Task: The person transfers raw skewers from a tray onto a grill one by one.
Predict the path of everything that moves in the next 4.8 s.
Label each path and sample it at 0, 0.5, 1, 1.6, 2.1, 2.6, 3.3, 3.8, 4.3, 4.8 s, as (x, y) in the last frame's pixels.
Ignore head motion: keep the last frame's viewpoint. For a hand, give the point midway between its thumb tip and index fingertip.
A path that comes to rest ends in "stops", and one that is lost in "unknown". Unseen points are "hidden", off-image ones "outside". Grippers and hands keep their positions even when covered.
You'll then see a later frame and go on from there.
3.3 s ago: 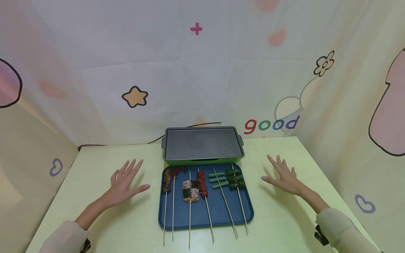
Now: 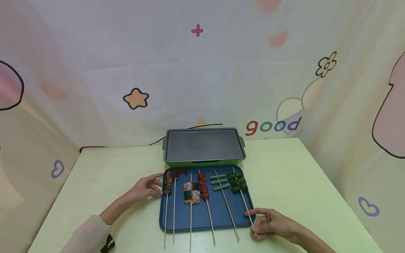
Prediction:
dark green pepper skewer: (238, 184) (243, 182) (260, 175) (258, 144) (243, 139) (234, 143) stops
right hand: (248, 215) (253, 215) (264, 207) (258, 173) (247, 168) (241, 171) (239, 168) (241, 173) (243, 195) (243, 215)

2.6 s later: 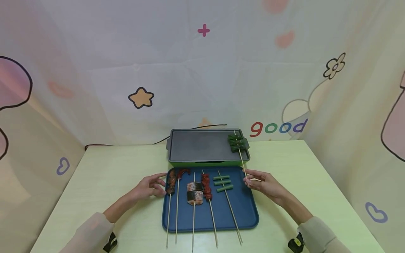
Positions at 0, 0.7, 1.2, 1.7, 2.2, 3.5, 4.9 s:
green bean skewer: (223, 183) (223, 183) (223, 183) (223, 183) (223, 183) (224, 181) (220, 144)
right hand: (244, 172) (243, 170) (245, 174) (246, 197) (246, 217) (238, 223) (231, 182)

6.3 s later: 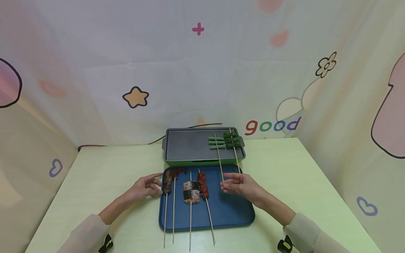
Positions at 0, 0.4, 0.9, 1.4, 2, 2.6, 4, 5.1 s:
red meat skewer: (203, 187) (203, 187) (203, 187) (203, 187) (203, 186) (205, 185) (202, 136) (205, 139)
right hand: (225, 177) (227, 189) (225, 212) (218, 223) (215, 222) (218, 221) (208, 168) (212, 164)

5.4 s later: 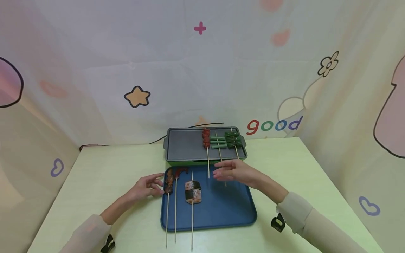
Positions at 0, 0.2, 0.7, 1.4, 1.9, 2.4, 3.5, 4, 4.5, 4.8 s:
brown meat skewer: (169, 183) (169, 183) (169, 183) (169, 183) (169, 183) (169, 183) (161, 181) (151, 171) (155, 142) (169, 141)
left hand: (169, 179) (169, 179) (169, 179) (169, 197) (171, 217) (172, 219) (165, 218) (157, 204) (159, 178) (170, 172)
right hand: (218, 167) (230, 167) (256, 173) (247, 171) (245, 172) stops

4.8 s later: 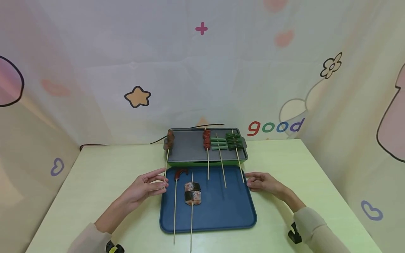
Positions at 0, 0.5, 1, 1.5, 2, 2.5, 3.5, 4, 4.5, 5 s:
curled red tentacle skewer: (177, 175) (177, 175) (177, 175) (177, 175) (178, 174) (178, 175) (186, 167) (183, 139) (179, 133) (181, 134)
left hand: (170, 172) (174, 170) (173, 177) (175, 229) (180, 232) (184, 233) (184, 225) (187, 192) (183, 170) (182, 166)

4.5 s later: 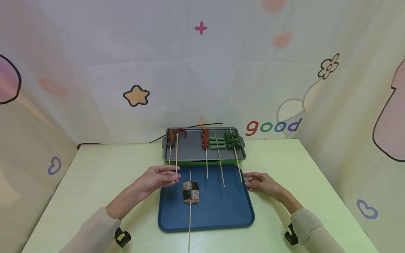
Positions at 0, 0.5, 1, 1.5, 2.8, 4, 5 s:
seaweed-wrapped pink meat skewer: (190, 193) (190, 193) (190, 193) (190, 193) (191, 191) (192, 166) (193, 143)
left hand: (181, 169) (180, 166) (179, 176) (185, 227) (196, 225) (193, 206) (195, 165)

